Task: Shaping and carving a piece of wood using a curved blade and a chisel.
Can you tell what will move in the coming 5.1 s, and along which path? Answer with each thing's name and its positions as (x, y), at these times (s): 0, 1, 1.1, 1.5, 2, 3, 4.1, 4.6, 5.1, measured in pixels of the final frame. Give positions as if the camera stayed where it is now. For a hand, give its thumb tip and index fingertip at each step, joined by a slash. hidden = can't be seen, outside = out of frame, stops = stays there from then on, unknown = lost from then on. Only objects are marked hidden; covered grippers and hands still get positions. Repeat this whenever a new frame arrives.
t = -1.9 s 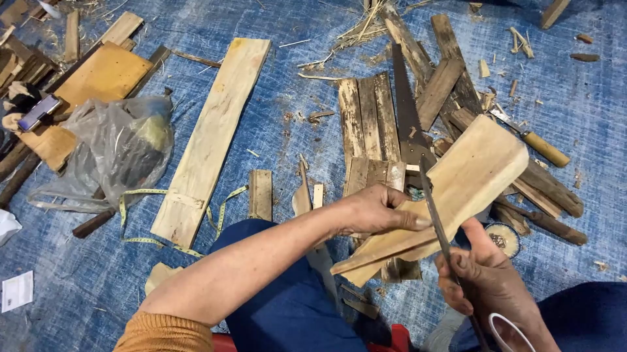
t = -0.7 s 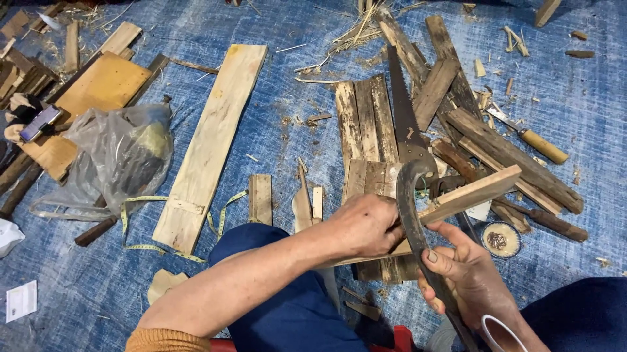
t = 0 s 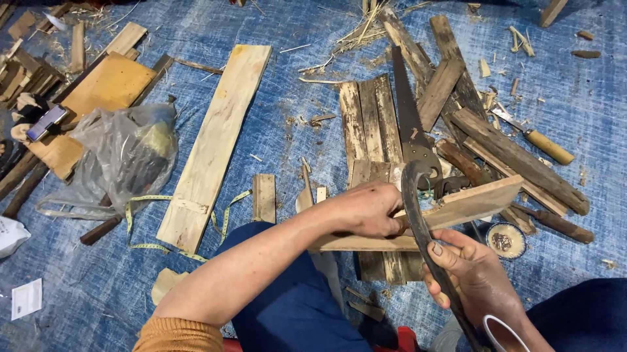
curved billhook blade: (428, 254) (422, 249) (424, 249) (425, 251) (427, 250) (431, 251) (466, 244) (465, 243) (482, 235)
wide notched wooden board: (439, 214) (444, 205) (444, 204) (446, 206) (447, 213) (448, 214) (450, 189) (452, 189) (443, 202)
narrow wooden strip: (367, 243) (368, 256) (368, 257) (368, 262) (369, 249) (373, 252) (373, 240) (380, 255) (400, 260)
left hand: (389, 228)/(381, 222) (394, 228)/(390, 231) (398, 226)/(387, 233) (401, 231)/(394, 238) (397, 229)/(383, 231) (398, 233)/(387, 235) (406, 220)/(395, 222) (419, 223)/(395, 225) (421, 244)/(420, 236)
right hand: (433, 245)/(424, 239) (428, 256)/(424, 216) (428, 256)/(424, 220) (432, 254)/(423, 226) (433, 251)/(419, 237) (437, 245)/(429, 242) (509, 244)/(445, 222) (473, 250)/(450, 237) (494, 244)/(475, 257)

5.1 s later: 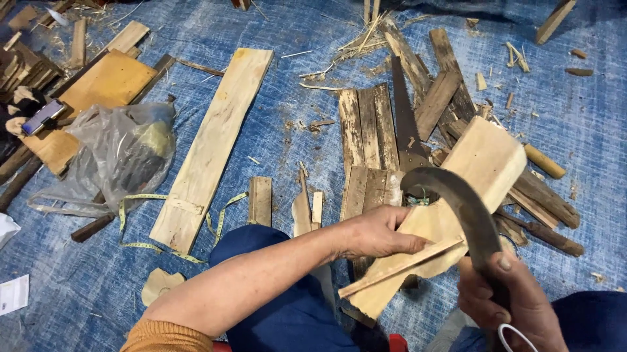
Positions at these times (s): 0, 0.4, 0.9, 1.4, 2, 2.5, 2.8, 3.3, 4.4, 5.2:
curved billhook blade: (484, 244) (488, 246) (438, 253) (425, 262) (427, 257) (423, 258) (425, 254) stops
wide notched wooden board: (446, 210) (451, 207) (448, 209) (453, 216) (451, 218) (451, 223) (449, 229) (446, 218) (447, 222) (446, 227)
narrow wooden strip: (402, 266) (384, 255) (405, 242) hidden hidden hidden hidden hidden hidden hidden
left hand: (423, 251)/(422, 243) (415, 235)/(403, 241) (392, 229)/(402, 217) (405, 232)/(405, 224) (400, 234)/(396, 233) (402, 240)/(392, 238) (398, 245)/(389, 248) (401, 235)/(399, 233) (411, 241)/(415, 231) (412, 249)/(412, 244)
right hand: (496, 253)/(476, 266) (511, 257)/(465, 237) (443, 276)/(457, 225) (424, 280)/(452, 226) (425, 266)/(439, 231) (422, 266)/(434, 235) (421, 259)/(434, 245) (423, 261)/(436, 229) (428, 260)/(444, 233) (427, 259)/(442, 240)

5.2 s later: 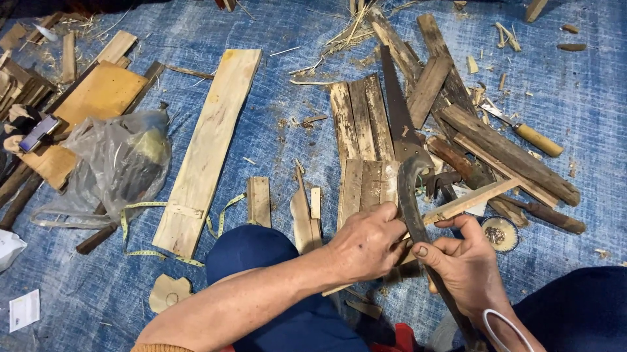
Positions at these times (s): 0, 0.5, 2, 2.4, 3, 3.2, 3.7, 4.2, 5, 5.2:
curved billhook blade: (421, 242) (420, 244) (458, 238) (449, 233) (452, 237) (452, 237) (433, 240) (423, 249) (495, 235) (489, 248)
wide notched wooden board: (439, 214) (438, 213) (455, 193) (457, 196) (466, 215) (467, 213) (449, 194) (449, 203) (383, 184) (376, 178)
narrow wooden strip: hidden hidden (406, 239) (406, 242) (420, 255) (419, 248) (408, 232) (387, 232) (359, 231) (355, 220)
left hand: (407, 239)/(406, 234) (408, 238)/(404, 233) (406, 220)/(410, 208) (409, 223)/(411, 211) (411, 238)/(423, 221) (412, 236)/(423, 218) (407, 215)/(404, 208) (392, 224)/(399, 221) (371, 196)/(374, 189) (354, 191)/(357, 183)
right hand: (423, 248)/(438, 228) (424, 249)/(435, 225) (485, 232)/(439, 206) (479, 225)/(436, 206) (476, 222)/(460, 244) (478, 220)/(455, 248) (452, 236)/(433, 209) (428, 267)/(452, 212) (466, 193)/(503, 178) (460, 209)/(487, 198)

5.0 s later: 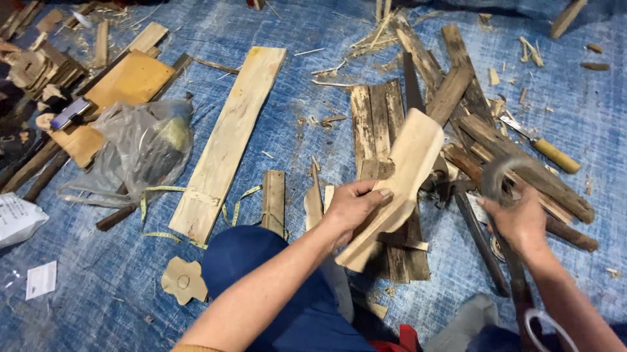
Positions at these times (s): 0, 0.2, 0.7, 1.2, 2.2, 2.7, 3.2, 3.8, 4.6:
curved billhook blade: (509, 244) (501, 259) (474, 229) (444, 210) stops
wide notched wooden board: (400, 186) (392, 180) (402, 166) (389, 156) (394, 166) (394, 157) (397, 159) stops
narrow wooden strip: (372, 231) (368, 220) (394, 211) (392, 204) (435, 195) (436, 203) stops
left hand: (387, 197)/(390, 191) (369, 191)/(372, 184) (384, 178)/(384, 174) (378, 179)/(376, 171) (394, 182)/(391, 171) (400, 190)/(390, 168) (404, 194)/(402, 179) (403, 202)/(406, 183) (402, 199)/(405, 182)
right hand: (481, 203)/(520, 190) (472, 219)/(501, 209) (450, 204)/(458, 196) (389, 245)/(406, 203) (430, 223)/(420, 203) (430, 233)/(421, 211) (428, 237)/(421, 214) (431, 238)/(422, 214) (426, 240)/(417, 220)

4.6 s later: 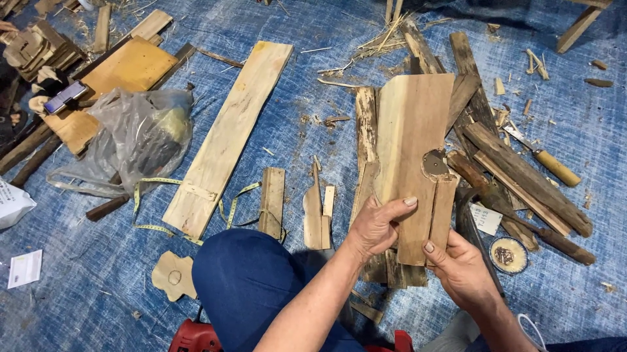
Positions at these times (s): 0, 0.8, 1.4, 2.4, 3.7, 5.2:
curved billhook blade: (467, 225) (467, 225) (467, 225) (528, 212) (463, 170) (443, 187)
wide notched wooden board: (409, 168) (433, 160) (407, 170) (429, 189) (472, 200) (468, 209)
left hand: (411, 207)/(415, 190) (471, 234)/(411, 171) (406, 195)/(407, 200) (376, 193)/(391, 182) (410, 221)/(422, 211) (413, 225)/(407, 229)
right hand: (429, 249)/(421, 228) (441, 253)/(438, 244) (398, 263)/(419, 218) (536, 229)/(520, 220) (431, 249)/(421, 205) (431, 240)/(421, 213)

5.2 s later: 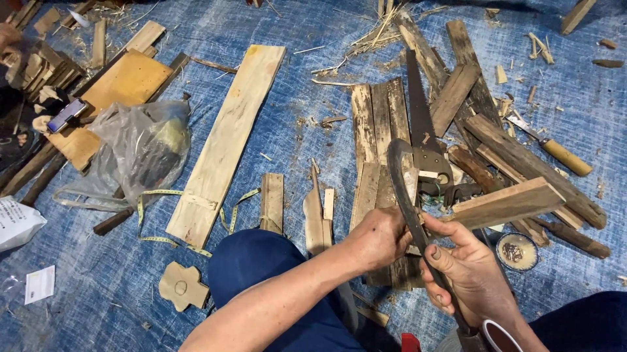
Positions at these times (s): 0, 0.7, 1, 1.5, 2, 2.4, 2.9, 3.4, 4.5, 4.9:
left hand: (413, 232)/(407, 236) (411, 228)/(404, 230) (411, 229)/(409, 231) (393, 234)/(389, 232) (412, 232)/(433, 225) (411, 221)/(416, 218) (414, 226)/(417, 228) (419, 227)/(430, 223) (414, 228)/(411, 233) (419, 229)/(429, 220)
right hand: (432, 248)/(422, 218) (430, 246)/(417, 212) (432, 243)/(419, 214) (432, 241)/(421, 204) (442, 234)/(427, 213) (432, 250)/(424, 203) (438, 252)/(425, 207) (437, 246)/(427, 217) stops

